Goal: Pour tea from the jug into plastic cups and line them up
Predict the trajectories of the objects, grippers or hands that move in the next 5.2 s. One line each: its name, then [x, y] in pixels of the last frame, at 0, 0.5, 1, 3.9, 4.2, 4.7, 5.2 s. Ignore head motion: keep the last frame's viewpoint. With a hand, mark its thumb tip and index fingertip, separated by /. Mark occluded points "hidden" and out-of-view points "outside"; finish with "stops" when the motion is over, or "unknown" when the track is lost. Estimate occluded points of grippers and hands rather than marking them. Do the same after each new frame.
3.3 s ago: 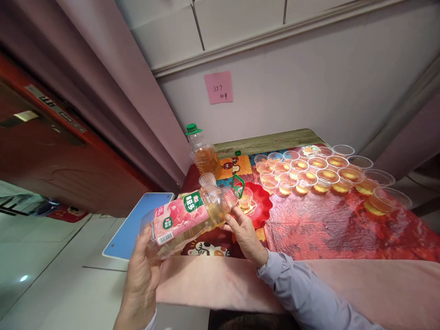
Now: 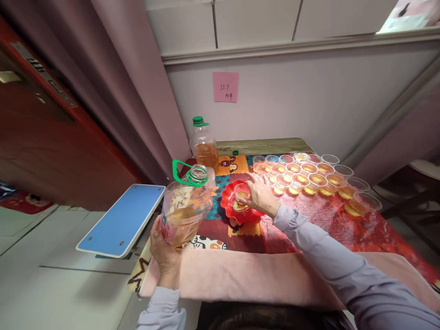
open clear jug with pink label and green handle: hidden hidden [180, 206] hidden hidden [200, 206] [198, 206]
clear plastic cup: [241, 196] [281, 187] [341, 194] [339, 197] stops
right hand: [236, 199]/[242, 187] [269, 192]/[279, 180] [330, 191]/[340, 189] [248, 201]/[245, 197] [234, 202]/[236, 183] [216, 213]/[222, 187] [224, 209]/[229, 188]

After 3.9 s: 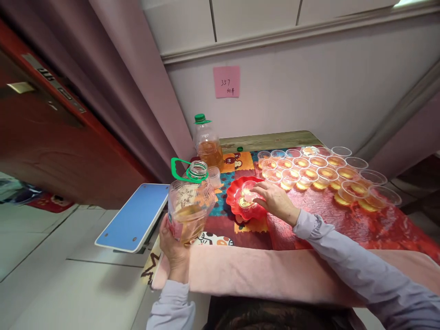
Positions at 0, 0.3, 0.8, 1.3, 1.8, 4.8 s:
open clear jug with pink label and green handle: hidden hidden [205, 203] [203, 203] [193, 209] [198, 199]
right hand: [254, 197]/[251, 193] [238, 199]/[241, 180] [221, 210]/[227, 184] [228, 206]/[233, 185] [226, 206]/[226, 190] [234, 199]/[228, 190]

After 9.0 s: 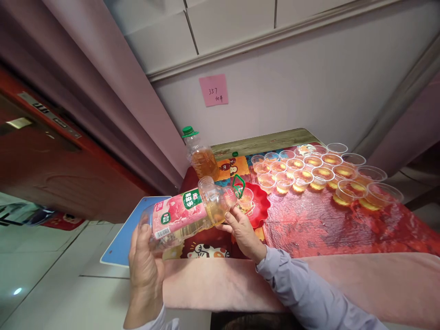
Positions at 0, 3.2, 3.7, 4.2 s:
open clear jug with pink label and green handle: [190, 214] [178, 216] stops
left hand: [150, 222]/[148, 214] [197, 234]/[158, 232] stops

